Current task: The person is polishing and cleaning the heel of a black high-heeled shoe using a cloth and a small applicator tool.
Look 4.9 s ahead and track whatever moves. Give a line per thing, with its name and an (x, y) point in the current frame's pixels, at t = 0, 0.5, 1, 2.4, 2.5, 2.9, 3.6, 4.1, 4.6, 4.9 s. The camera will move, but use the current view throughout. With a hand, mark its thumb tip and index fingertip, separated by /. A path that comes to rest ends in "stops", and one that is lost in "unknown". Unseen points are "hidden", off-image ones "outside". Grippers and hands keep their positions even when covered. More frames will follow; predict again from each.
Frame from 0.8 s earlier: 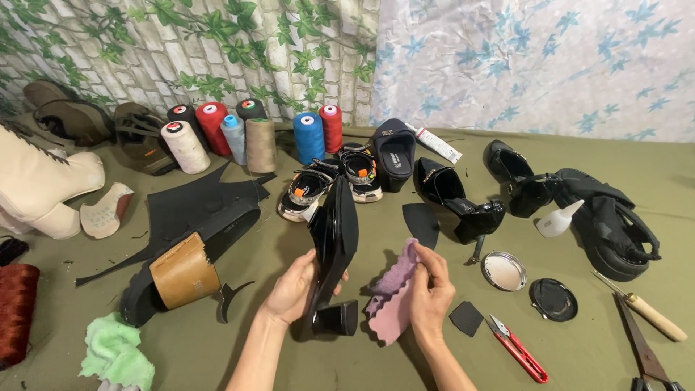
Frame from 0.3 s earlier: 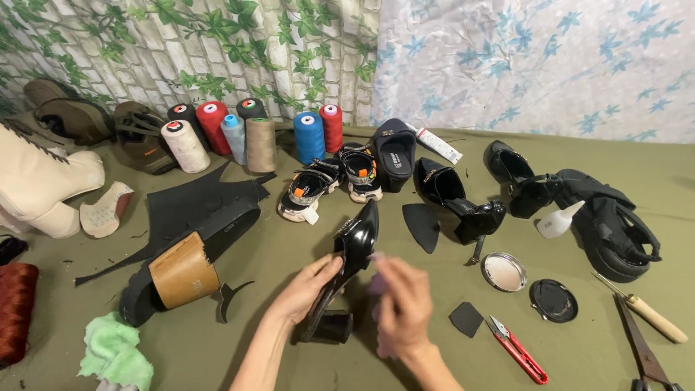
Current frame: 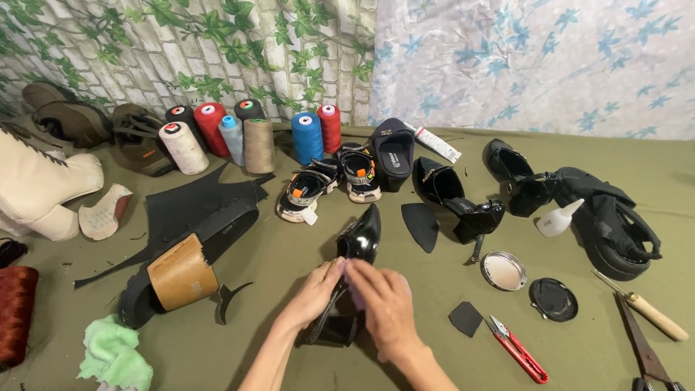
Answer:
black patent block-heel mule with silver buckle: (352, 256) (358, 271) (368, 271) (370, 270) (362, 265) (361, 256) (372, 253) (356, 250) (348, 254) (348, 255)
pink-purple polishing cloth: (354, 287) (378, 296) (395, 298) (385, 298) (380, 272) (393, 298) (416, 233) (437, 268) (403, 295) (404, 297)
left hand: (342, 261)/(348, 255) (350, 273)/(358, 259) (359, 277)/(360, 258) (365, 276)/(363, 258) (360, 273)/(359, 256) (353, 273)/(350, 253) (356, 275)/(360, 264) (350, 267)/(342, 245) (337, 261)/(337, 239) (340, 261)/(340, 240)
right hand: (360, 283)/(350, 265) (387, 274)/(374, 253) (417, 267)/(414, 240) (397, 280)/(396, 255) (387, 289)/(381, 268) (407, 266)/(406, 254) (412, 251)/(400, 242) (389, 283)/(397, 258) (411, 286)/(403, 275) (411, 279)/(414, 267)

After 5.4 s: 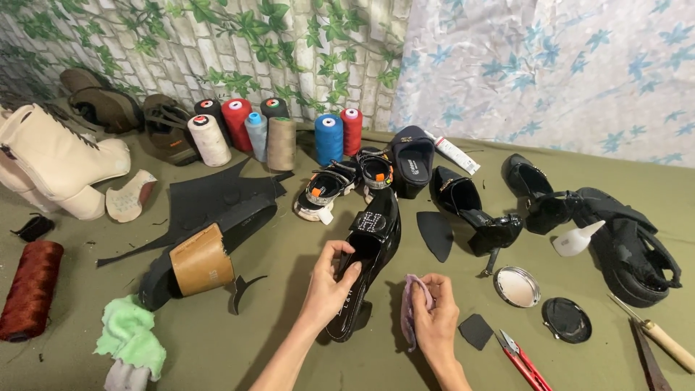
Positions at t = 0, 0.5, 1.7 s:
black patent block-heel mule with silver buckle: (367, 257) (368, 260) (385, 285)
pink-purple polishing cloth: (412, 307) (411, 309) (438, 282)
left hand: (357, 266)/(351, 258) (353, 274)/(355, 255) (375, 293)/(379, 265)
right hand: (416, 287)/(419, 286) (414, 288)/(415, 287) (432, 272)/(441, 271)

